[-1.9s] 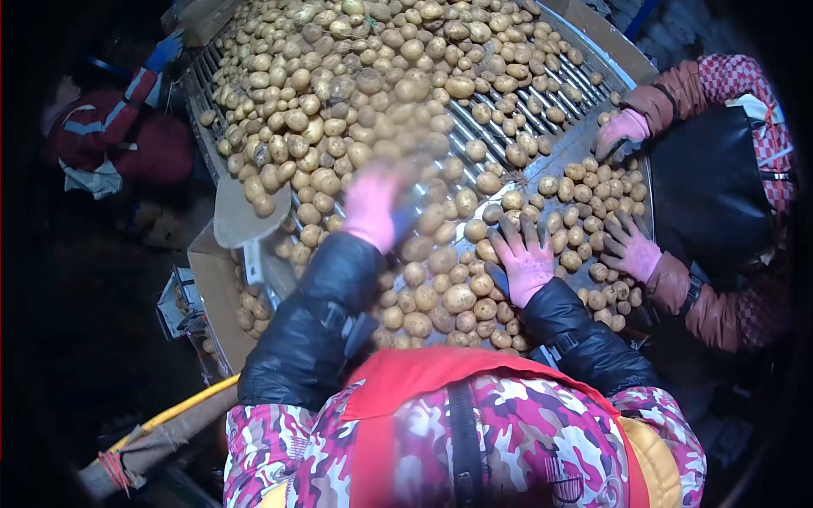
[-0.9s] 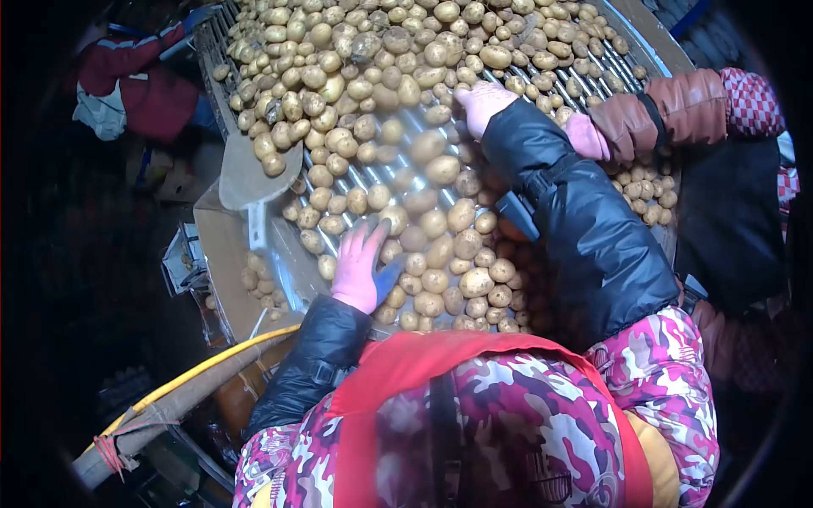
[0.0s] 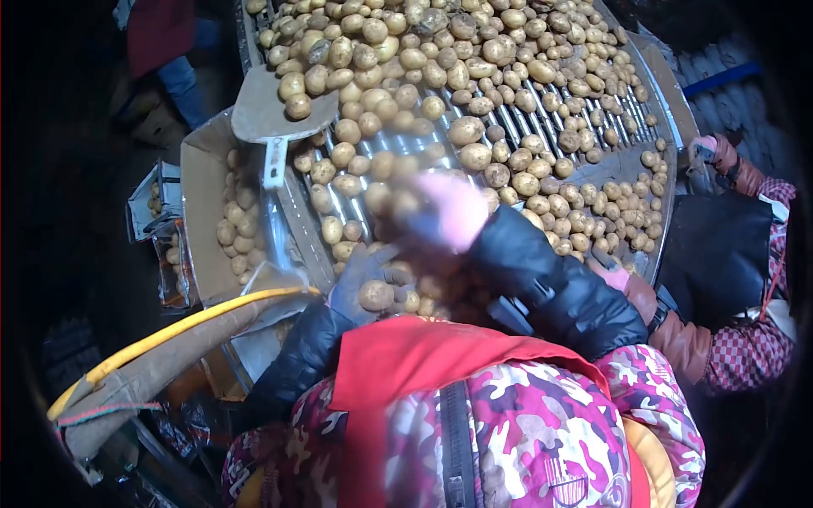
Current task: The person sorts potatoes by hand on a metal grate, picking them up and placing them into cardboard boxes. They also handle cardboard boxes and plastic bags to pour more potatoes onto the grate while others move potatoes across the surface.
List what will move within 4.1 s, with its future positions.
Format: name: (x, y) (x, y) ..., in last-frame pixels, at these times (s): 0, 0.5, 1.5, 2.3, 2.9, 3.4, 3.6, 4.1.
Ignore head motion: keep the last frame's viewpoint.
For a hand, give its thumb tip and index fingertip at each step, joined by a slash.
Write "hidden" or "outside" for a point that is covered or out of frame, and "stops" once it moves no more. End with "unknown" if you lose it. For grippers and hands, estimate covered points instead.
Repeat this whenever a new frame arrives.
handful of yellow potatoes: (376, 296) (360, 280) (314, 345) hidden hidden hidden hidden hidden
round yellow potato: (475, 156) (460, 151) hidden hidden hidden hidden hidden hidden
large tan potato: hidden hidden hidden hidden (360, 314) (377, 326) (374, 323) (410, 333)
left hand: (357, 246)/(402, 257) (336, 246)/(385, 245) (309, 330)/(310, 329) (259, 301)/(280, 297) (371, 307)/(366, 285) (392, 314)/(393, 302) (390, 317)/(389, 288) (434, 313)/(448, 297)
right hand: (401, 215)/(402, 183) (450, 172)/(463, 134) (390, 343)/(358, 315) (461, 133)/(450, 114) (464, 291)/(454, 261) (563, 253)/(571, 229) (500, 260)/(501, 245) (478, 233)/(471, 201)

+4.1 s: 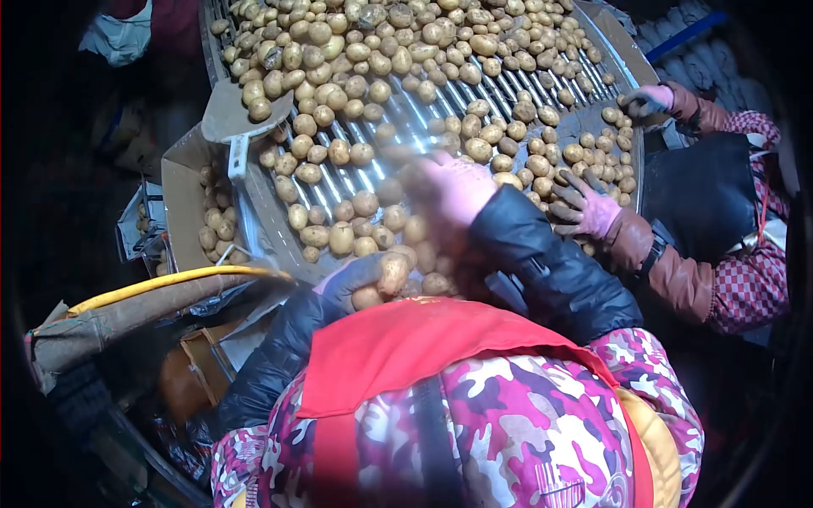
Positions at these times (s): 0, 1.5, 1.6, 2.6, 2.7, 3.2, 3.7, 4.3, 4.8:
oval yellow potato: hidden (378, 238) (343, 272) (340, 303) (332, 299) (310, 322) (288, 345) hidden hidden
smooth pale yellow potato: hidden hidden hidden hidden (465, 210) (490, 271) (484, 278) (403, 268) (333, 288)
large yellow potato: hidden hidden hidden (339, 240) (339, 240) (316, 277) (292, 318) hidden hidden
left hand: (388, 274)/(405, 260) (313, 271)/(348, 269) (323, 260)/(357, 259) (352, 296)/(356, 277) (344, 290)/(347, 266) (368, 239)/(352, 227) (279, 316)/(300, 297) (359, 279)/(392, 266) (308, 270)/(339, 269)
right hand: (430, 197)/(419, 168) (392, 255)/(390, 213) (400, 244)/(398, 201) (462, 220)/(460, 196) (459, 205)/(459, 187) (504, 235)/(478, 236) (494, 237)/(469, 241) (443, 262)/(425, 244) (537, 272)/(529, 262)

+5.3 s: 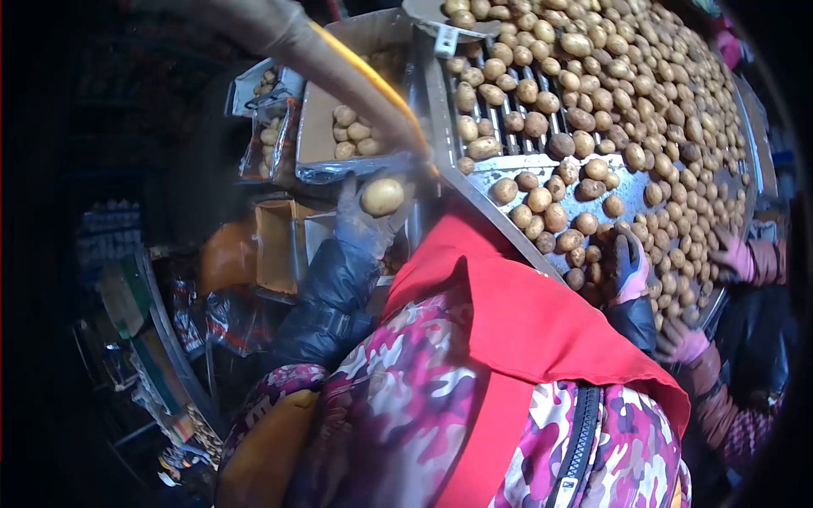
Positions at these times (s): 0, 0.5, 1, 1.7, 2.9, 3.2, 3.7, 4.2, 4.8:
smooth pale yellow potato: (382, 196) (359, 207) hidden hidden hidden hidden hidden hidden hidden
left hand: (353, 174)/(380, 171) (341, 193)/(356, 188) (285, 164)/(296, 165) (586, 203)/(597, 162) (598, 104)/(601, 83) (592, 207)/(612, 175) (662, 181)/(664, 182) (643, 195)/(650, 190) (587, 185)/(599, 180)
right hand: (620, 239)/(617, 229) (626, 232)/(620, 223) (640, 255)/(642, 243) (611, 333)/(636, 322) (624, 325)/(647, 323) (623, 325)/(649, 322) (621, 325)/(646, 322) (623, 328)/(645, 322) (639, 290)/(665, 272)

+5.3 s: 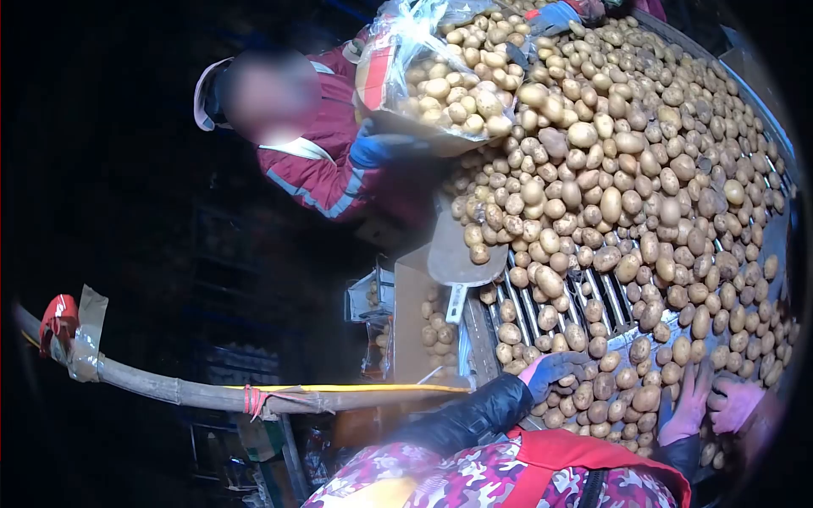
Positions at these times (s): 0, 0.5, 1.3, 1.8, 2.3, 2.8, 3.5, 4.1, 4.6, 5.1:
tiny potato: hidden hidden hidden hidden hidden hidden hidden (511, 370) (469, 433) hidden
left hand: (571, 370)/(585, 362) (572, 365)/(588, 359) (574, 383)/(586, 369) (552, 401)/(567, 384) (548, 360)/(555, 345) (599, 318)/(583, 283) (568, 381)/(560, 337) (503, 365)/(523, 352) (465, 426)/(477, 416) (443, 426)/(447, 418)
right hand: (672, 394)/(693, 362) (671, 393)/(695, 361) (666, 389)/(692, 361) (669, 389)/(694, 364) (667, 387)/(693, 363) (666, 389)/(692, 361) (668, 385)/(694, 359) (668, 383)/(692, 358) (660, 383)/(672, 362) (619, 411)/(627, 380)

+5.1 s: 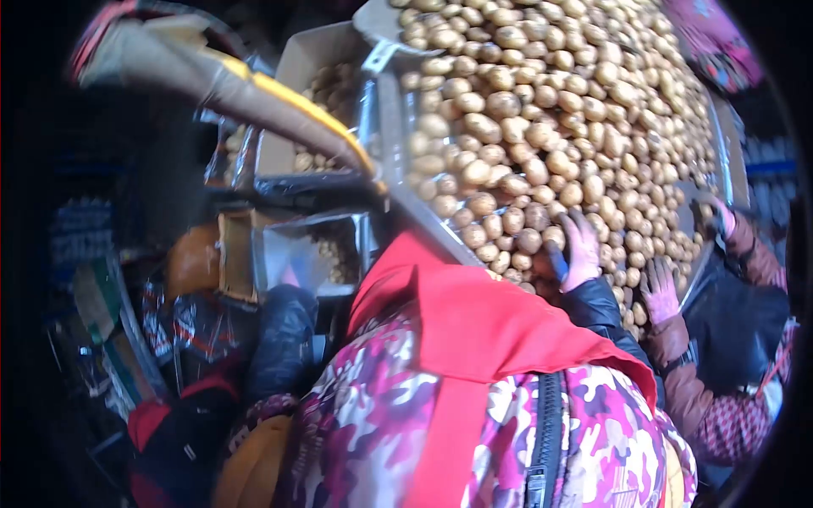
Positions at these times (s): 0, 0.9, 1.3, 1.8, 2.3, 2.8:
oblong yellow potato: hidden hidden hidden (591, 175) (606, 186) (606, 174)
left hand: (311, 244)/(313, 236) (498, 152)/(503, 117) (498, 153)/(504, 120) (496, 155)/(503, 121) (614, 98)/(635, 88) (627, 89)/(643, 75)
right hand: (551, 245)/(564, 215) (573, 229)/(597, 200) (621, 100)/(634, 75) (581, 184)/(601, 160) (594, 189)/(618, 176) (593, 176)/(619, 163)

